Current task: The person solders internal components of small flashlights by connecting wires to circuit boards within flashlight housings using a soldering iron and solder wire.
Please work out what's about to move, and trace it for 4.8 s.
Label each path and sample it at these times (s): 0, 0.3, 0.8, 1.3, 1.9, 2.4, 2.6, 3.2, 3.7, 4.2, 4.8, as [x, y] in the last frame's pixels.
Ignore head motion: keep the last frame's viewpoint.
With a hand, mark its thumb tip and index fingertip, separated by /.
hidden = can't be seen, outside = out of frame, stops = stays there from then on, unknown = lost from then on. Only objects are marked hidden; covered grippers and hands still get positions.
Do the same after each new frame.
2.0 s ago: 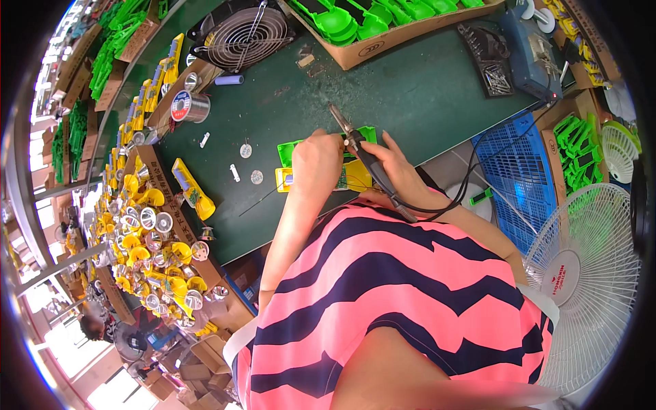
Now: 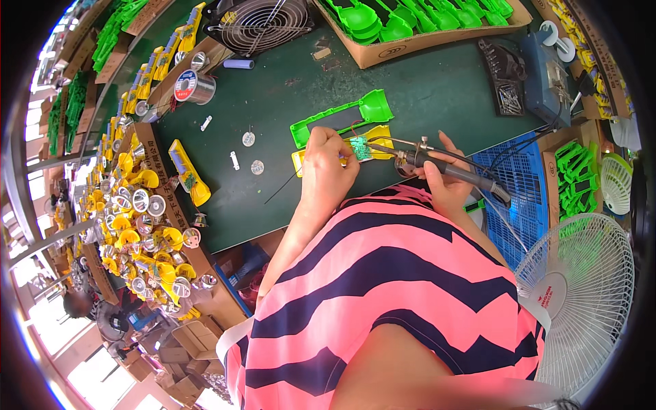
soldering iron: [436, 166] [438, 168] [439, 172] [440, 174] [434, 173] [451, 161] [459, 153] [496, 127] [478, 138] [477, 138] [476, 37]
green flashlight housing half: [341, 117] [341, 117] [341, 117] [341, 117] [341, 117] [341, 117] [341, 117] [345, 130] outside outside outside
yellow flashlight housing with circuit board: [348, 150] [348, 150] [348, 150] [348, 150] [348, 150] [348, 150] [348, 150] [356, 146] outside outside outside
yellow flashlight housing with circuit board: hidden hidden hidden hidden hidden hidden hidden hidden outside outside [318, 40]
left hand: [349, 156]/[347, 154] [351, 155]/[346, 152] [298, 164]/[298, 155] [349, 171]/[357, 158] [349, 171]/[358, 159] [350, 170]/[358, 159] [335, 150]/[338, 137] [326, 167]/[305, 156] outside outside [384, 59]/[402, 41]
right hand: [423, 166]/[427, 155] [423, 169]/[428, 159] [422, 172]/[426, 160] [423, 173]/[427, 163] [417, 173]/[421, 163] [433, 164]/[438, 149] [449, 156]/[455, 141] [485, 118]/[488, 111] [467, 127]/[472, 123] [465, 132]/[473, 126] [463, 30]/[471, 7]

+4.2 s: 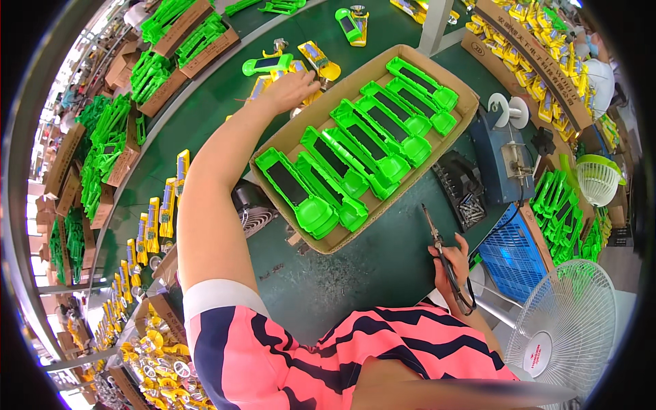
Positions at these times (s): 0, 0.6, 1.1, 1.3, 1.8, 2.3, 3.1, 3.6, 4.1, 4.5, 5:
soldering iron: [445, 260] [426, 181] [439, 141] [465, 220] [399, 288] [392, 276] [391, 281] [409, 284] [409, 281] [403, 280] [381, 286]
green flashlight housing half: hidden hidden [369, 144] [376, 210] [356, 292] [350, 288] [351, 287] [358, 291] [357, 292] [355, 293] [334, 296]
yellow flashlight housing with circuit board: [301, 80] [291, 289] [330, 344] stops
left hand: [303, 95]/[316, 81] [345, 276]/[356, 262] [325, 324]/[321, 315] [348, 317]/[348, 314] [322, 312]/[318, 307] [324, 301]/[326, 299] [323, 300]/[326, 299] [322, 300]/[322, 299] [320, 309]/[321, 303] [349, 322]/[354, 314] [350, 316]/[352, 312]
right hand: [434, 259]/[440, 251] [413, 175]/[416, 153] [416, 140]/[406, 107] [437, 217]/[443, 205] [396, 296]/[386, 286] [382, 281]/[381, 274] [385, 283]/[383, 277] [396, 296]/[398, 277] [395, 295]/[399, 274] [393, 297]/[395, 277] [373, 299]/[368, 279]

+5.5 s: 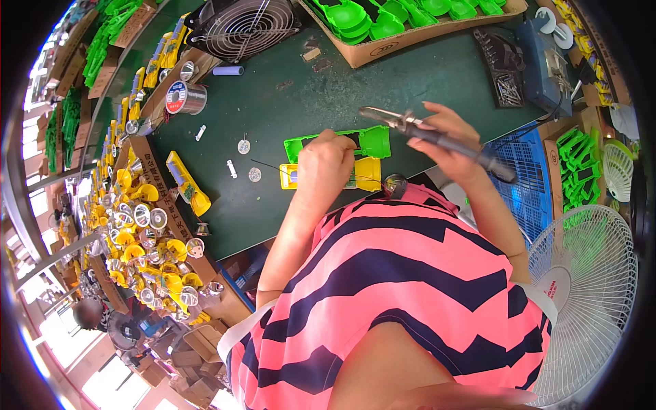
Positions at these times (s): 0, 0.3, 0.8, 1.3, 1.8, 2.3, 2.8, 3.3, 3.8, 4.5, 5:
soldering iron: [436, 138] [433, 121] [425, 125] [410, 156] [383, 151] [417, 155] [434, 168] [430, 168] [443, 167] [439, 171] [438, 170]
green flashlight housing half: [340, 143] [340, 143] [340, 143] [340, 143] [340, 133] [341, 120] stops
yellow flashlight housing with circuit board: [331, 174] [331, 174] [331, 174] [331, 174] [342, 166] [344, 154] stops
left hand: [346, 150]/[350, 146] [345, 150]/[350, 145] [343, 149]/[348, 144] [344, 149]/[348, 145] [341, 157]/[330, 142] [348, 161]/[347, 159] [346, 160]/[343, 158] [344, 159]/[342, 157] [343, 158]/[340, 152] [338, 174]/[347, 161] [344, 173]/[353, 159]
right hand: [414, 143]/[422, 124] [418, 126]/[418, 119] [410, 131]/[410, 124] [388, 174]/[399, 138] [377, 182]/[378, 133] [398, 163]/[405, 137] [418, 170]/[424, 159] [412, 170]/[419, 158] [428, 167]/[433, 156] [420, 171]/[424, 160] [422, 169]/[425, 160]

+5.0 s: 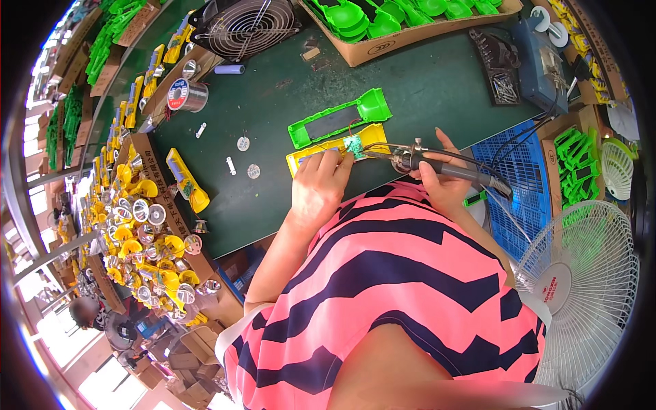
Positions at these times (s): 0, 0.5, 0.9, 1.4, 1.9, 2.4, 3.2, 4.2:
soldering iron: [436, 167] [430, 166] [443, 159] [466, 138] [487, 118] [471, 133] [500, 48] [443, 107]
green flashlight housing half: [339, 118] [339, 118] [339, 118] [339, 118] [336, 100] outside outside hidden
yellow flashlight housing with circuit board: [338, 149] [338, 149] [338, 149] [338, 149] [349, 116] outside hidden hidden
yellow flashlight housing with circuit board: hidden hidden hidden hidden hidden outside outside [327, 162]
left hand: [342, 170]/[351, 156] [344, 170]/[351, 159] [345, 170]/[351, 156] [317, 180]/[303, 114] [308, 138]/[281, 122] outside outside [351, 159]/[357, 154]
right hand: [419, 166]/[422, 157] [414, 166]/[420, 156] [427, 161]/[431, 148] [457, 139]/[462, 127] [477, 115]/[481, 105] [461, 127]/[462, 125] [487, 41]/[496, 26] [442, 106]/[431, 89]

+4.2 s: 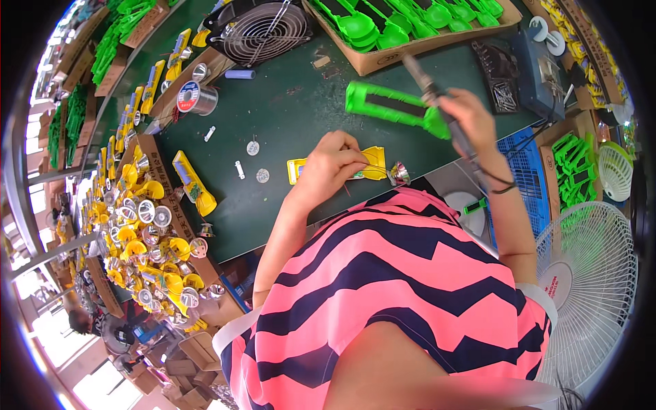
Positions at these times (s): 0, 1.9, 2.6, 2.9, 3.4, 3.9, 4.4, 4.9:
soldering iron: [446, 115] [435, 146] [433, 141] [427, 138] [408, 143] [439, 136] [435, 136] [444, 158]
green flashlight housing half: [398, 108] [370, 144] [376, 142] [367, 141] [348, 146] stops
left hand: [358, 165]/[363, 160] [327, 147]/[330, 147] [356, 160]/[366, 150] [365, 174]/[376, 159] [362, 159]/[365, 154] [359, 149]/[359, 149] [352, 154]/[354, 152] [357, 148]/[355, 150]
right hand: [445, 113]/[435, 97] [414, 159]/[425, 133] [411, 159]/[426, 128] [409, 156]/[420, 123] [398, 163]/[399, 130] [428, 141]/[428, 127] [417, 142]/[418, 131] [429, 162]/[430, 146]

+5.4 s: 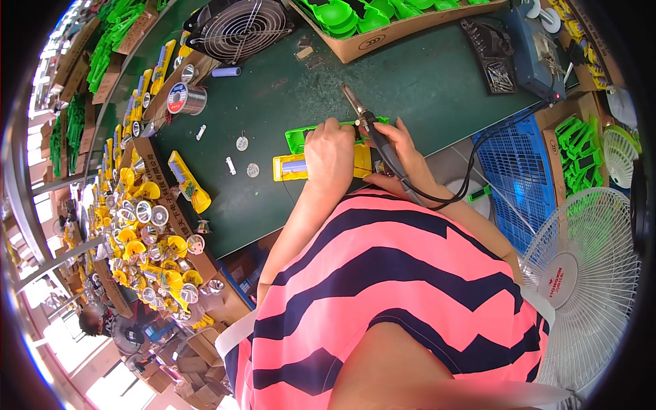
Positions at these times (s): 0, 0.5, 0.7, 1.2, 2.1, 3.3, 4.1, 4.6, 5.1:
soldering iron: [381, 143] [387, 125] [391, 119] [431, 156] [438, 152] [425, 160] [434, 158] stops
green flashlight housing half: [338, 135] [336, 109] stops
yellow flashlight housing with circuit board: [323, 164] [336, 148] [335, 146] stops
left hand: [345, 141]/[346, 140] [332, 170]/[337, 157] [347, 165]/[348, 159] [341, 150]/[338, 146] [341, 148]/[338, 147] [340, 149]/[336, 147] [344, 148]/[337, 144] [303, 173]/[304, 154] [306, 178]/[319, 163]
right hand: [369, 178]/[376, 130] [380, 157]/[381, 106] [381, 148]/[380, 99] [415, 158]/[421, 148] [418, 152]/[425, 141] [405, 160]/[409, 148] [416, 159]/[422, 149] stops

